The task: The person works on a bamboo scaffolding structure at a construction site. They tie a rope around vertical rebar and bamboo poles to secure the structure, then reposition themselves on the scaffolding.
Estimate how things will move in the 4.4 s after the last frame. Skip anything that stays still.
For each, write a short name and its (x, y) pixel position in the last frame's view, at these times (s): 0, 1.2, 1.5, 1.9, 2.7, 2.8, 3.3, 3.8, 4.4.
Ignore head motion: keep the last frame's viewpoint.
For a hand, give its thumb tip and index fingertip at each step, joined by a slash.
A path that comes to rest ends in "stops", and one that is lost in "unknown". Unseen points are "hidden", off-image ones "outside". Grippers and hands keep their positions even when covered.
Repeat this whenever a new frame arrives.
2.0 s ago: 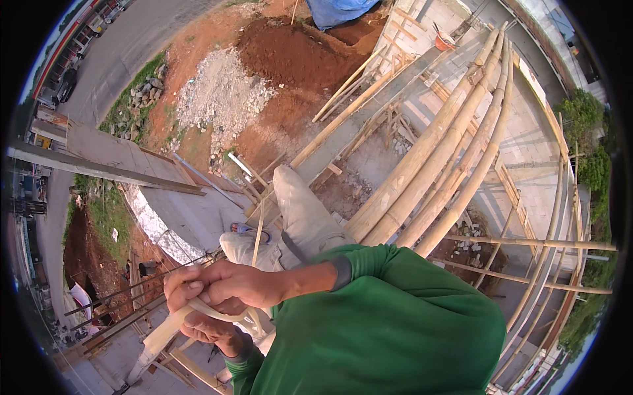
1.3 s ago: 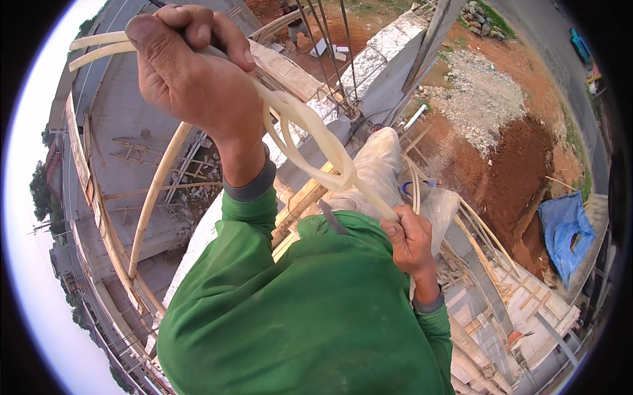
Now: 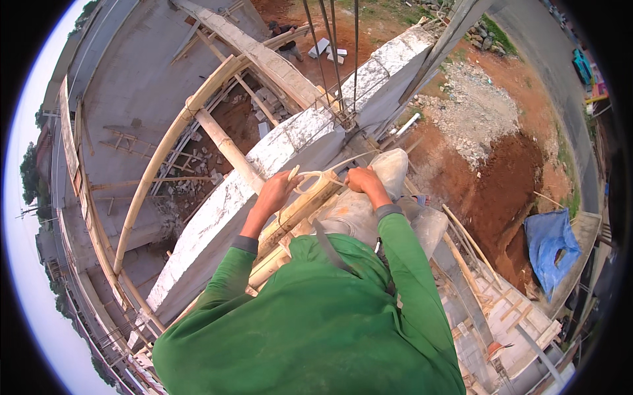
coiled cream-colored rope: (316, 178) (301, 201) (300, 201) (289, 216) (294, 217) (293, 218) (299, 210) (299, 212) (307, 197)
left hand: (300, 179)/(293, 180) (292, 230)/(297, 220) (294, 228)/(296, 210) (303, 238)/(292, 222) (328, 231)/(296, 221) (329, 229)/(297, 220) (332, 222)/(302, 212) (335, 229)/(303, 213) (313, 202)/(301, 195)
right hand: (350, 183)/(349, 183) (390, 142)/(391, 140) (402, 112)/(402, 111) (390, 71)/(394, 60) (380, 68)/(385, 49) (381, 70)/(385, 49) (391, 72)/(385, 49) (392, 72)/(386, 50) (386, 122)/(388, 117)

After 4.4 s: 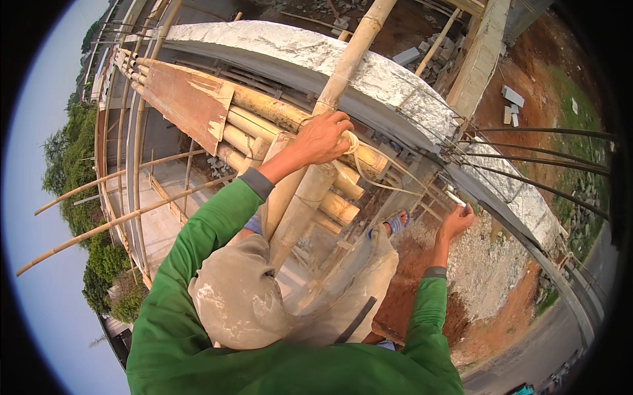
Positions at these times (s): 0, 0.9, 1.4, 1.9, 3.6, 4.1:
coiled cream-colored rope: (350, 143) (329, 139) (357, 135) (358, 133) hidden (351, 155)
left hand: (346, 153)/(351, 134) (324, 143)/(327, 127) (225, 174)/(223, 180) (213, 132)/(213, 147) stops
right hand: (460, 206)/(466, 208) (418, 170)/(421, 169) (367, 138)/(385, 140) (364, 134)/(387, 140) (255, 70)/(258, 78) (296, 8)/outside

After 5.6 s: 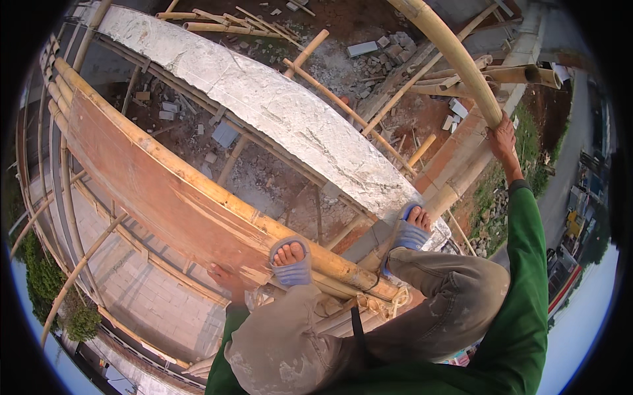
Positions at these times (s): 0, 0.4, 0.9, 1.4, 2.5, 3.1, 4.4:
left hand: (214, 261)/(208, 267) (228, 245)/(223, 249) (238, 244)/(232, 245) (256, 87)/(258, 60) (459, 79)/(456, 42) (449, 97)/(451, 64) (369, 231)/(361, 183)
right hand: (489, 128)/(502, 109) (485, 128)/(499, 109) (484, 124)/(497, 106) (499, 101)/(492, 111) (562, 105)/(567, 104) (545, 84)/(554, 88) (549, 100)/(555, 104)

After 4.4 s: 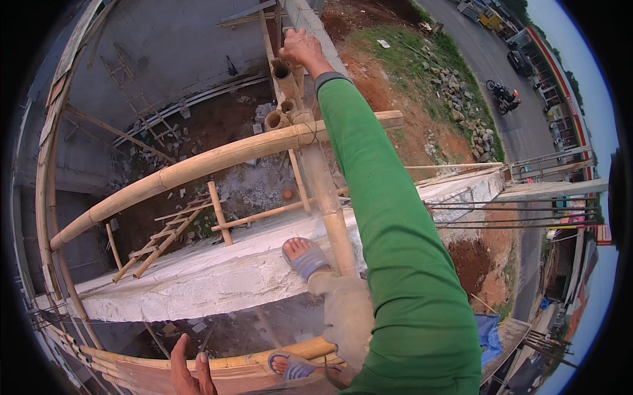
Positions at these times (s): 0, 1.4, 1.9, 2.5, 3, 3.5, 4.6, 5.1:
left hand: (204, 357)/(189, 340) (232, 336)/(217, 324) stops

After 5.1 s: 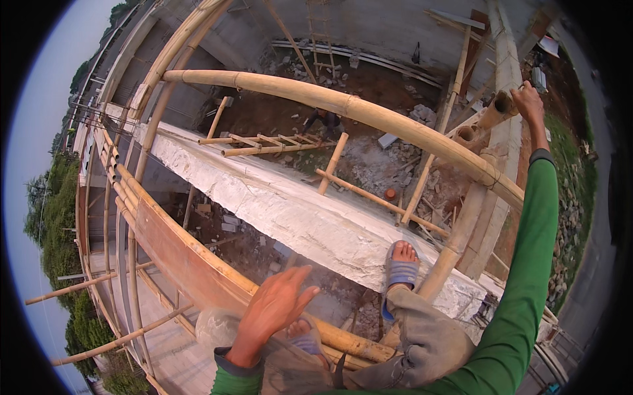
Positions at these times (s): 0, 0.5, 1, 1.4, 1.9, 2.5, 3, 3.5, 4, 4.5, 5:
left hand: (315, 290)/(307, 268) (313, 286)/(304, 266) (322, 284)/(314, 265) (319, 285)/(315, 265) (321, 278)/(317, 262) (318, 278)/(311, 262) (320, 279)/(315, 263) stops

